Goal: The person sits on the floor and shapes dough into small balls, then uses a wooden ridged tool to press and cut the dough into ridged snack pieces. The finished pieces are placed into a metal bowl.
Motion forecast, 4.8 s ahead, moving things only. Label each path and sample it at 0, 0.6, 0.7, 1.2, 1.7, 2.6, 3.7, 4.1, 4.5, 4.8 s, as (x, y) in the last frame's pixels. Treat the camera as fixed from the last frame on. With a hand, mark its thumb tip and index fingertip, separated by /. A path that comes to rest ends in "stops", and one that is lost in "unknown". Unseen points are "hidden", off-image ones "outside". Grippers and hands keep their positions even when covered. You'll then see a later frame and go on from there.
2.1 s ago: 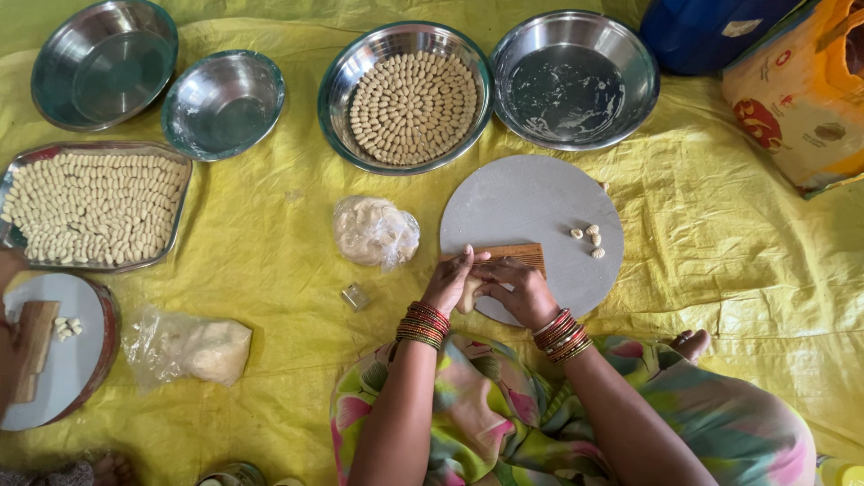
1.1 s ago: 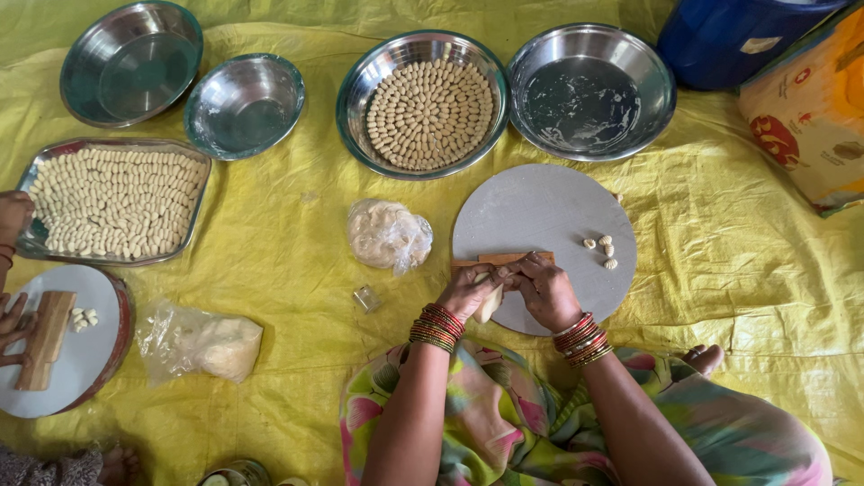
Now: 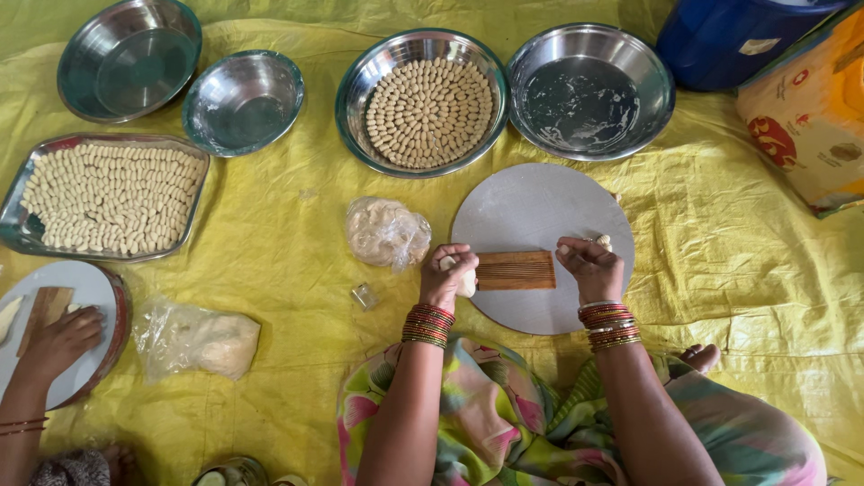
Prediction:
small dough piece: (564, 251) (559, 256) (554, 253) (532, 268) (535, 264) (531, 269) (547, 268) (548, 254) (556, 265) (552, 265)
left hand: (474, 260)/(467, 250) (451, 256)/(461, 263) (455, 256)/(455, 266) (460, 270)/(449, 267) (478, 262)/(464, 273) (478, 262)/(459, 273) stops
right hand: (565, 249)/(563, 243) (554, 251)/(553, 250) (552, 250)/(548, 252) (533, 265)/(529, 262) (539, 265)/(535, 259) (537, 268)/(536, 261) (552, 266)/(554, 265) stops

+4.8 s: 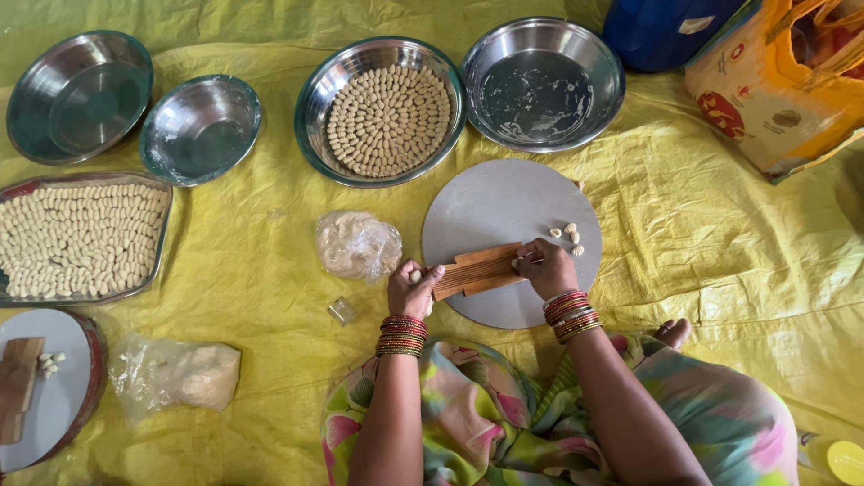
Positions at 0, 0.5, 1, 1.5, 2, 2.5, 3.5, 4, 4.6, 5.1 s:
hand-sized lump of dough: (416, 279) (412, 282) (451, 295) (456, 296) (461, 302) (458, 290) (453, 299) (464, 299) (427, 292) (426, 292)
small dough piece: (517, 262) (540, 248) (566, 231) stops
left hand: (441, 267)/(425, 282) (430, 274)/(413, 269) (441, 256)/(464, 254) (449, 258)/(470, 256) (461, 268)/(483, 265) (470, 267)/(475, 259) (446, 258)/(466, 260) (472, 274)/(478, 266) (422, 256)/(422, 271) (426, 258)/(423, 266)
right hand: (515, 262)/(523, 256) (558, 238)/(564, 229) (464, 303)/(456, 275) (476, 288)/(464, 273) (478, 288)/(473, 278) (473, 281)/(474, 266) (468, 291)/(465, 275) (486, 270)/(488, 260) (533, 247)/(522, 242) (525, 237)/(519, 247)

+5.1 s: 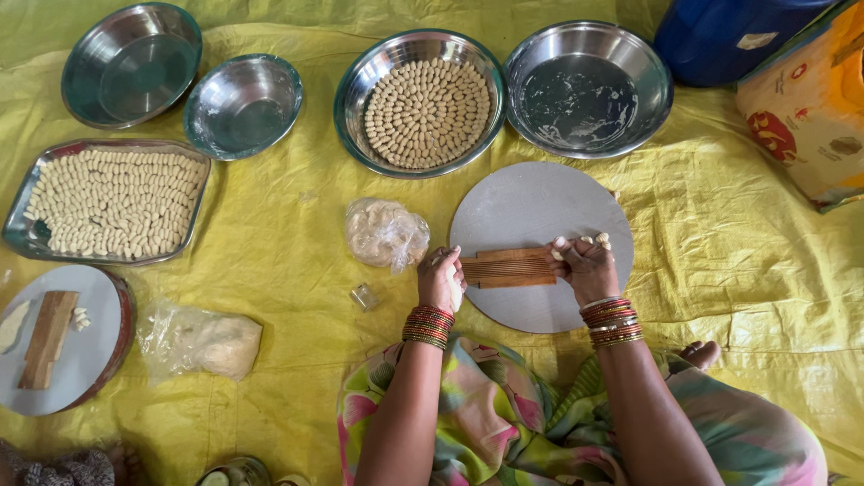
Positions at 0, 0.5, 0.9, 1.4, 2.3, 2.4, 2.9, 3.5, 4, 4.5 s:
hand-sized lump of dough: (454, 283) (451, 266) (449, 264) (452, 268) (454, 269) (454, 272) (461, 278) (482, 283) (476, 284) (448, 276)
small dough piece: (556, 254) (555, 249) (555, 250) (554, 250) (552, 248) (548, 253) (537, 250) (497, 272) (521, 265) (541, 252)
left hand: (457, 250)/(453, 257) (469, 266)/(441, 234) (452, 263)/(437, 239) (450, 268)/(458, 253) (461, 246)/(451, 247) (462, 244)/(451, 254) (476, 251)/(475, 255) (496, 275)/(496, 279) (493, 266)/(489, 274) (451, 258)/(451, 253)
right hand: (560, 239)/(552, 248) (556, 239)/(547, 251) (552, 244)/(543, 243) (572, 255)/(562, 255) (551, 242)/(545, 250) (552, 239)/(543, 255) (538, 251)/(532, 248) (502, 285)/(498, 268) (520, 267)/(519, 261) (553, 250)/(546, 244)

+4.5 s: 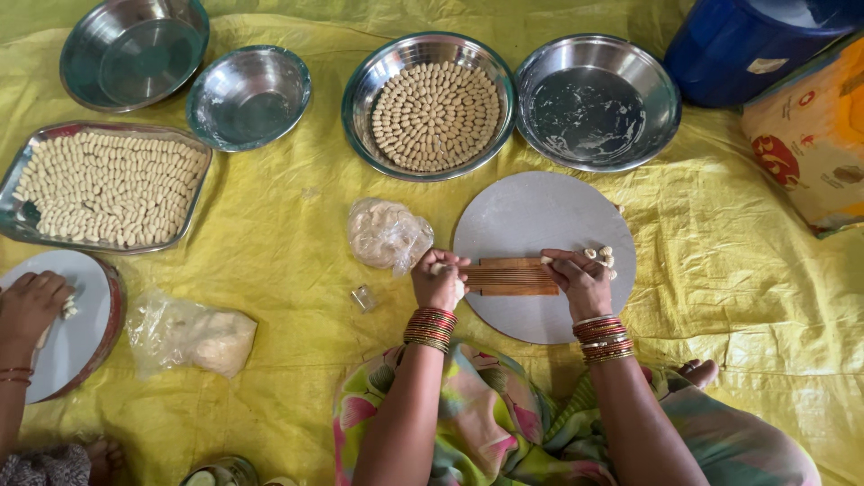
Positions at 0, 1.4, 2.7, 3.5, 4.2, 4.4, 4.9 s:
small dough piece: (547, 261) (544, 264) (527, 271) (540, 269) (546, 270) (548, 269) (562, 264)
left hand: (455, 262)/(456, 258) (472, 265)/(460, 276) (473, 262)/(458, 271) (470, 263)/(452, 270) stops
right hand: (559, 259)/(552, 253) (549, 261)/(539, 261) (529, 270)/(531, 265) (547, 270)/(551, 263) (555, 269)/(553, 267) (561, 263)/(555, 259) (561, 263)/(559, 256)

